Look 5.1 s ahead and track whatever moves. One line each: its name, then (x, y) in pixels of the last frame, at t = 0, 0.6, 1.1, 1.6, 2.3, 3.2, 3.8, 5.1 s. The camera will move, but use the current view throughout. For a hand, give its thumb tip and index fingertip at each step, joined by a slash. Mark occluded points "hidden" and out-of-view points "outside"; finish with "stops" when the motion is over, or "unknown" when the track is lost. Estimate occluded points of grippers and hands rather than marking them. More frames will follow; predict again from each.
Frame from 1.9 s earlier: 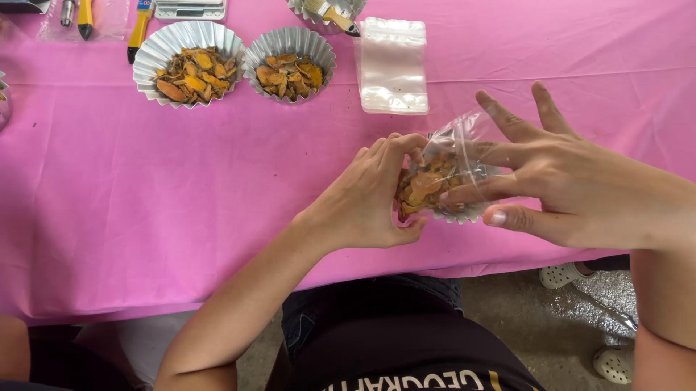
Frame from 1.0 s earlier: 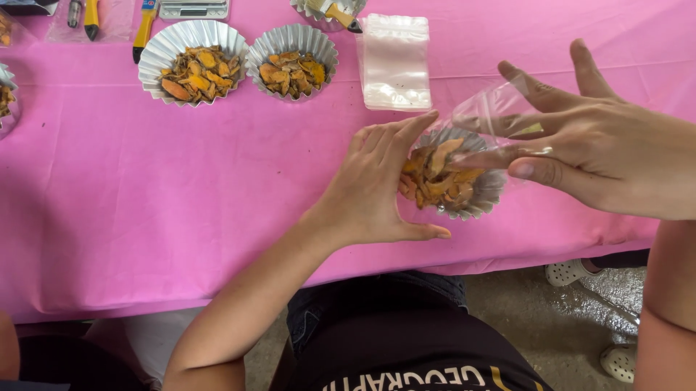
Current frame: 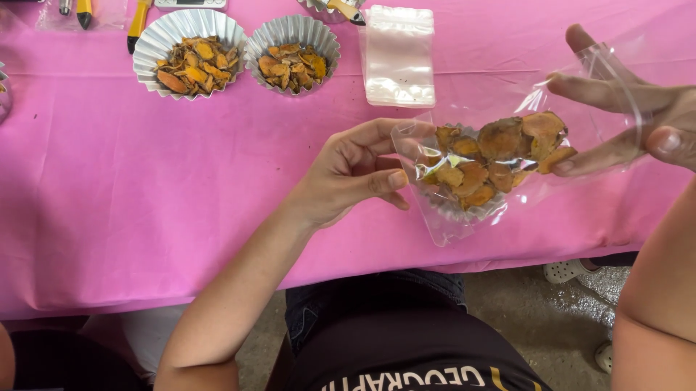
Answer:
clear zip bag of dried turmeric slices: (511, 147) (507, 130) (503, 136) (495, 129) (485, 132) (418, 137) (433, 148) (435, 150)
left hand: (403, 180)/(419, 139) (403, 159)/(408, 132) (413, 169)/(410, 168) (385, 144)/(384, 159) (388, 138)/(393, 138) (306, 113)/(345, 137) (368, 155)/(374, 101) (372, 159)/(379, 138)
right hand: (665, 145)/(582, 171) (614, 146)/(546, 145) (614, 161)/(533, 155) (615, 142)/(536, 144) (586, 148)/(518, 154) (502, 147)/(449, 166) (524, 146)/(473, 171) (515, 153)/(468, 168)

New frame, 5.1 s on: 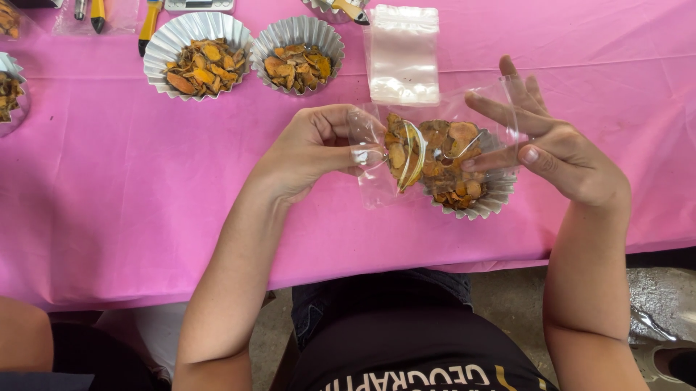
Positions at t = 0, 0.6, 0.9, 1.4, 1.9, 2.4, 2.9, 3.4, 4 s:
clear zip bag of dried turmeric slices: (440, 147) (448, 135) (454, 129) (458, 121) (462, 107) (459, 114) (453, 134) (449, 133) (460, 140)
left hand: (377, 156)/(384, 135) (377, 137)/(383, 117) (376, 127)/(354, 135) (382, 141)/(389, 121) (367, 103)/(384, 115) (379, 116)/(377, 125) (386, 113)/(370, 122) (361, 98)/(364, 104) (389, 128)/(378, 105)
right hand: (522, 149)/(474, 164) (528, 143)/(480, 154) (539, 144)/(487, 150) (543, 144)/(489, 144) (529, 133)/(477, 132) (517, 151)/(462, 141) (484, 175)/(443, 159) (490, 175)/(450, 151) (495, 195)/(460, 162)

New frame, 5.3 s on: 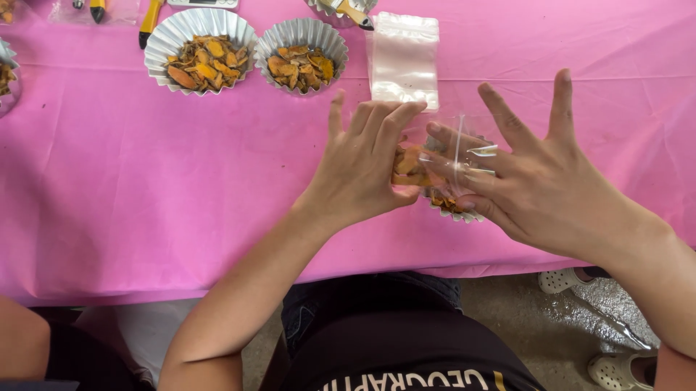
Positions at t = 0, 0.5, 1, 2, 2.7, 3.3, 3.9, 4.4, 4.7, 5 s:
clear zip bag of dried turmeric slices: (440, 161) (443, 156) (442, 152) (460, 64) (453, 51) (440, 136) (419, 166) (409, 178) (418, 170) (419, 163)
left hand: (418, 195)/(417, 106) (419, 222)/(437, 138) (425, 172)/(465, 136) (407, 116)/(410, 114) (418, 129)/(391, 83) (430, 185)/(430, 113) (436, 194)/(422, 121) (431, 192)/(411, 128) (428, 196)/(414, 124) (431, 203)/(420, 122)
right hand: (458, 203)/(419, 164) (481, 193)/(437, 174) (479, 110)/(453, 134) unknown

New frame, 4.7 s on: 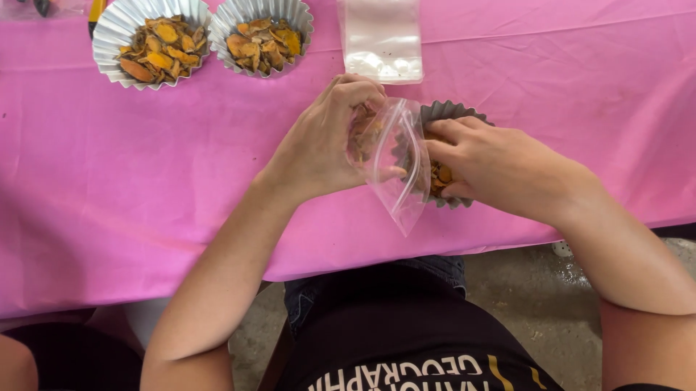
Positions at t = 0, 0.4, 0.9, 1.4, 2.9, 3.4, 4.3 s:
clear zip bag of dried turmeric slices: (389, 154) (390, 146) (392, 128) (399, 124) (407, 142) (411, 148) (417, 151)
handful of dried turmeric slices: (439, 174) (428, 169) hidden hidden (488, 110) (483, 144) (472, 133)
left hand: (405, 181)/(379, 102) (407, 190)/(385, 99) (409, 190)/(386, 79) (409, 185)/(382, 72) (403, 173)/(387, 107) (396, 176)/(392, 112) (404, 189)/(402, 107)
right hand: (452, 193)/(419, 150) (447, 170)/(417, 163) (427, 182)/(403, 178) (437, 166)/(406, 155) (479, 132)/(467, 97) (495, 158)/(456, 137) (472, 147)/(440, 125)

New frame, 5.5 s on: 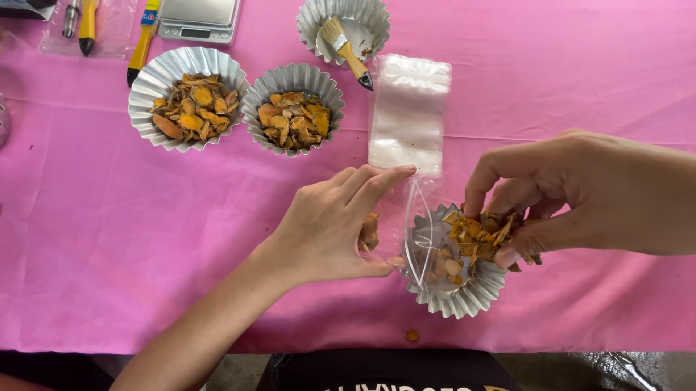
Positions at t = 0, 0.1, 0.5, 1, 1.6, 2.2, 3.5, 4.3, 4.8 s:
clear zip bag of dried turmeric slices: (405, 234) (403, 234) (400, 236) (408, 233) (422, 238) (428, 246) (432, 241) (420, 246) (395, 234)
handful of dried turmeric slices: (484, 236) (483, 240) (481, 247) (474, 223) (468, 231) (456, 238) (449, 240) hidden hidden
left hand: (403, 267)/(407, 171) (403, 262)/(401, 169) (405, 260)/(398, 172) (400, 251)/(402, 170) (400, 259)/(421, 183) (393, 265)/(419, 192) (422, 275)/(424, 188) (434, 295)/(412, 181) (437, 284)/(397, 168)
right hand: (503, 255)/(470, 229) (500, 258)/(468, 235) (495, 267)/(465, 247) (490, 230)/(457, 215) (471, 243)/(464, 230) (461, 239)/(469, 228) (477, 227)/(454, 225) (477, 281)/(457, 211) (434, 336)/(436, 258)

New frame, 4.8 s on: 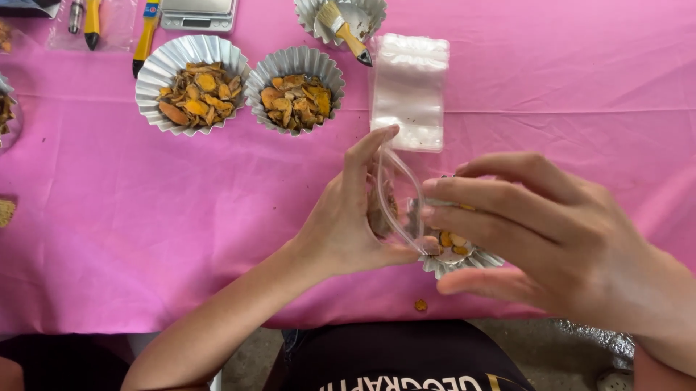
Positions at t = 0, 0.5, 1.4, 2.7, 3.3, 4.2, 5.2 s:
clear zip bag of dried turmeric slices: (394, 201) (379, 198) (377, 223) (332, 211) (331, 240) (390, 259) (440, 237)
small bunch of dried turmeric slices: hidden (441, 251) (441, 251) (439, 244) (446, 249) (451, 245) (509, 213)
left hand: (436, 249)/(393, 135) (411, 241)/(403, 142) (409, 255)/(378, 173) (309, 194)/(378, 162) (319, 253)/(401, 156) (411, 306)/(408, 214) (440, 269)/(446, 177)
right hand: (433, 289)/(432, 212) (402, 238)/(368, 201) (446, 327)/(429, 313) (474, 242)/(404, 197) (482, 247)/(427, 231) (476, 235)/(451, 226) (492, 217)/(506, 183)

